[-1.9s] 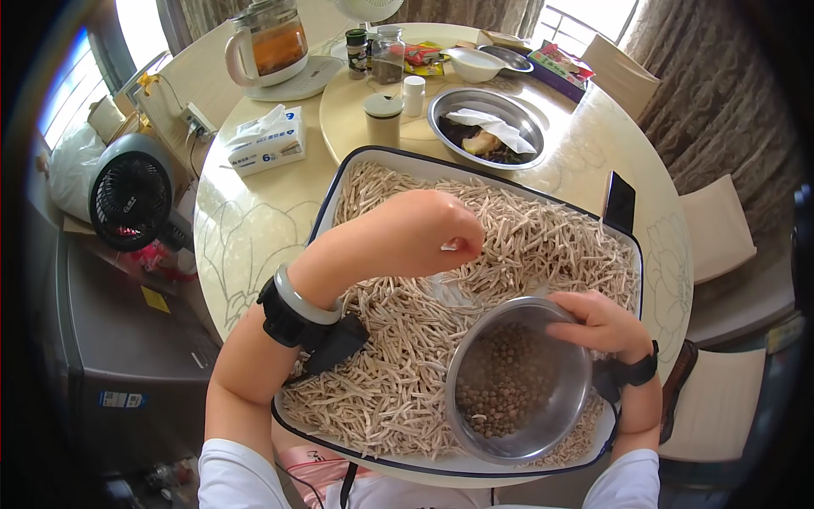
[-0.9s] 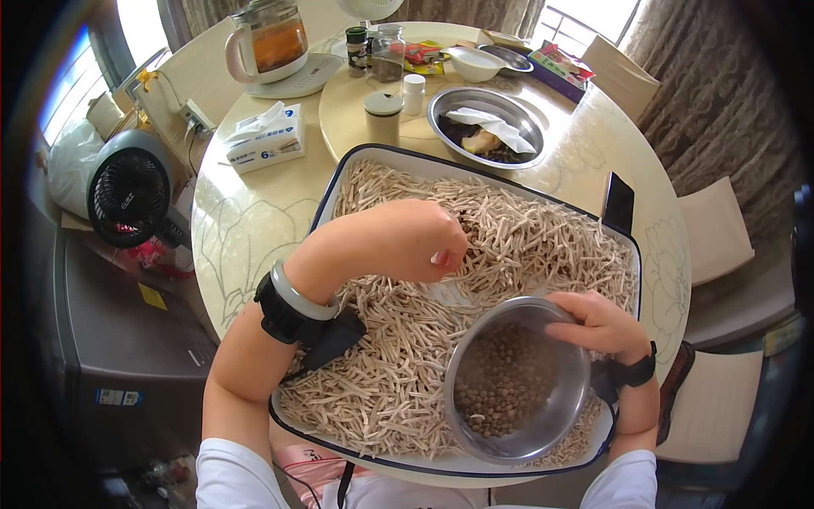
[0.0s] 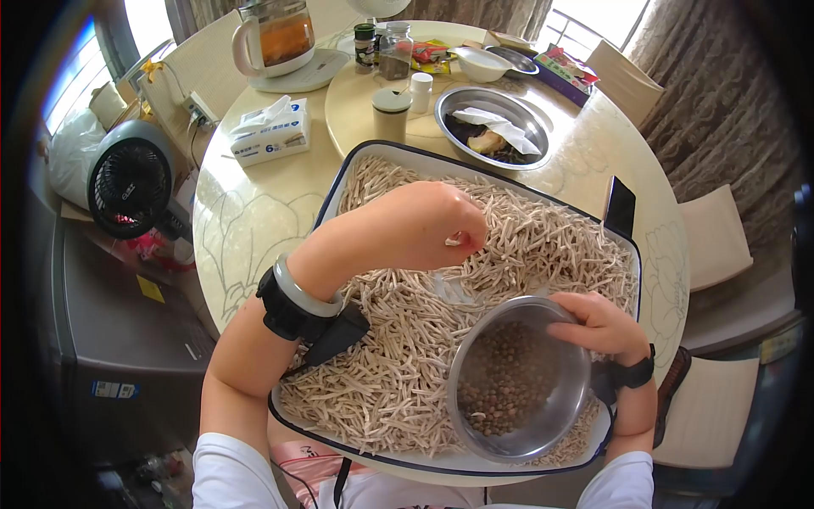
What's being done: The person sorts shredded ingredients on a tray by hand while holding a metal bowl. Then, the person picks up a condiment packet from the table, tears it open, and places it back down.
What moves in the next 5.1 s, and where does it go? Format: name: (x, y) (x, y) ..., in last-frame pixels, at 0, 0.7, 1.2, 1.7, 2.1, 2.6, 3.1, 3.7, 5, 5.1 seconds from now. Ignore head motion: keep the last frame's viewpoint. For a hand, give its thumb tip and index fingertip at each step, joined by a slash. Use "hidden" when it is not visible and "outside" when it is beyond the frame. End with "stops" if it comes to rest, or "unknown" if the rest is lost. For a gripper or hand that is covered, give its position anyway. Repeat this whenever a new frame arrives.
left hand: (467, 250)/(473, 248) (456, 265)/(456, 261) (436, 253)/(436, 249) (426, 251)/(429, 248) (453, 256)/(461, 247) (455, 243)/(459, 241) (453, 253)/(454, 247) (442, 251)/(445, 249) (415, 245)/(418, 241) (413, 243)/(416, 236)

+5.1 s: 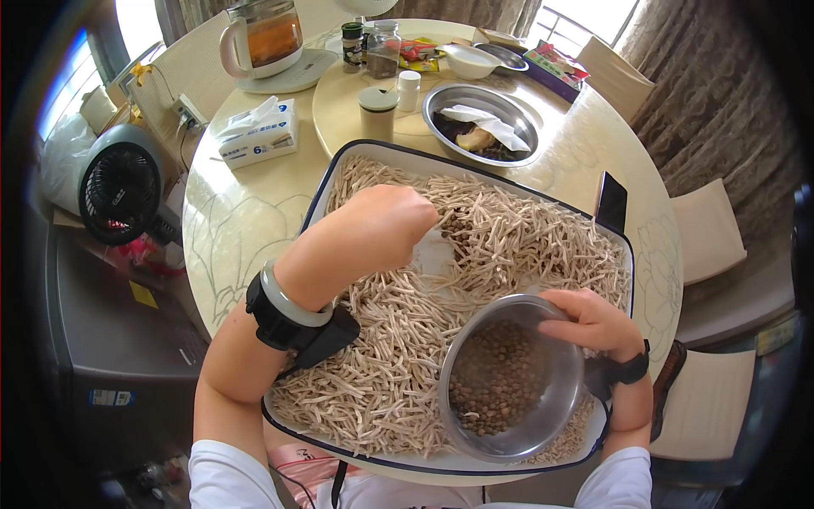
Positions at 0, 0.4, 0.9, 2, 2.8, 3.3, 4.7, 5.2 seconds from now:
left hand: (402, 242)/(404, 236) (459, 295)/(478, 286) (442, 232)/(445, 229) (481, 332)/(500, 326) (440, 230)/(448, 229) (435, 225)/(435, 220) (419, 211)/(422, 207) (422, 219)/(431, 212)

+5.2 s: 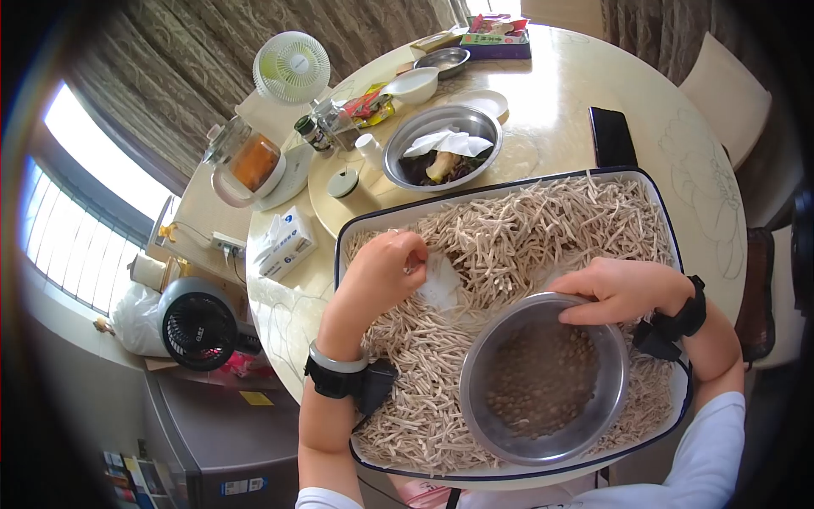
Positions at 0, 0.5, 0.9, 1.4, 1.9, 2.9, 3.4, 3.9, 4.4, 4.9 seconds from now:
left hand: (419, 264)/(424, 254) (415, 258)/(422, 250) (419, 265)/(421, 254) (440, 265)/(443, 258) (419, 245)/(427, 229) (414, 260)/(419, 252) (443, 280)/(450, 267) (408, 247)/(420, 227) (404, 254)/(415, 249) (407, 251)/(419, 244)

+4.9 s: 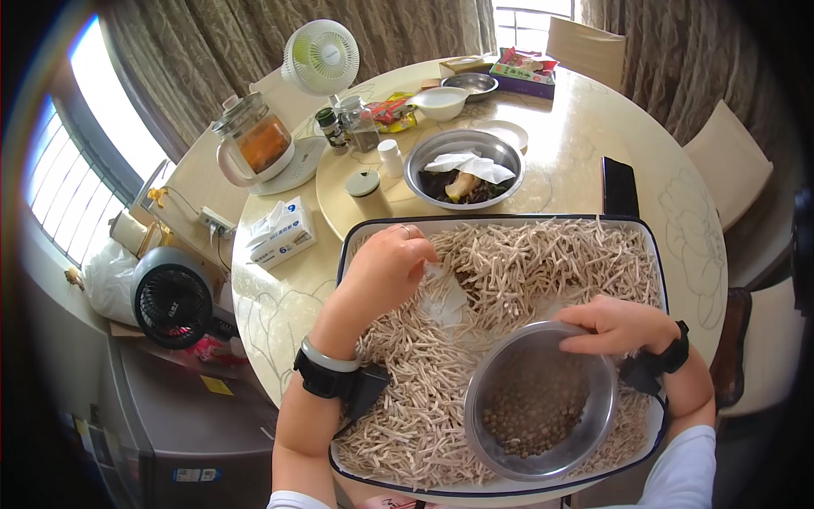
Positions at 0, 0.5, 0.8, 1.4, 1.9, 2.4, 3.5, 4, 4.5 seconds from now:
left hand: (419, 263)/(433, 258) (417, 264)/(420, 260) (440, 270)/(444, 261) (433, 265)/(432, 255) (424, 251)/(439, 236) (420, 260)/(438, 248) (411, 257)/(407, 253) (405, 258)/(400, 252) (398, 261)/(392, 254)

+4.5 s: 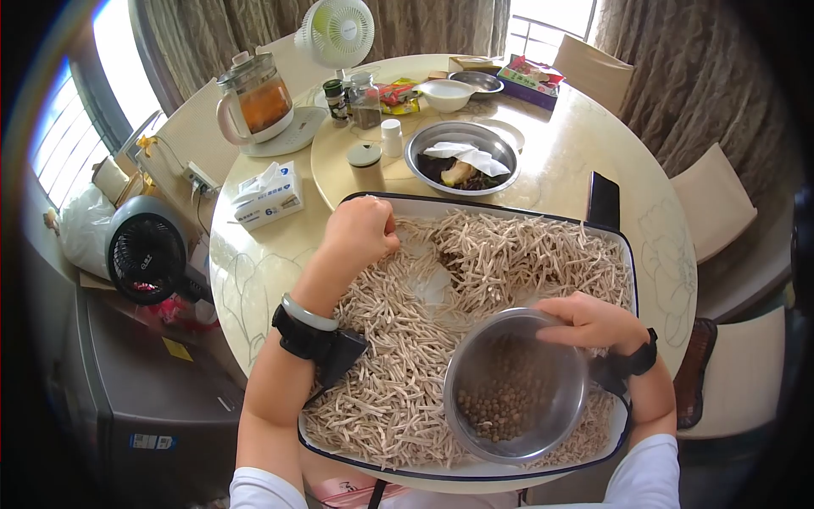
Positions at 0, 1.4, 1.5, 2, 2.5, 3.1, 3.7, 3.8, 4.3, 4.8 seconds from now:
left hand: (388, 235)/(382, 228) (456, 253)/(463, 241) (467, 284)/(486, 269) (383, 227)/(409, 212) (409, 232)/(420, 226) (421, 245)/(423, 239) (458, 259)/(471, 247) (439, 239)/(451, 226) (419, 232)/(435, 219) (417, 232)/(423, 231)

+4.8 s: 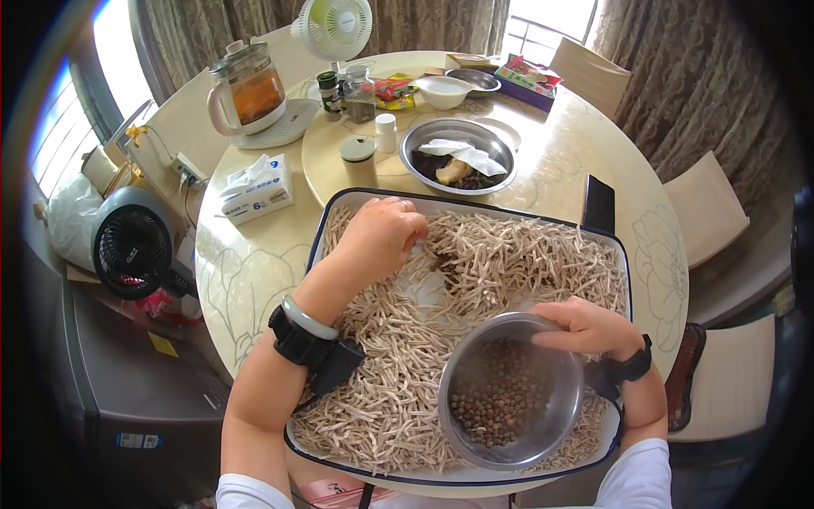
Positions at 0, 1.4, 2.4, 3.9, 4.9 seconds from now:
left hand: (410, 231)/(417, 230) (435, 236)/(447, 225) (471, 326)/(493, 317) (478, 293)/(494, 275) (476, 310)/(496, 301)

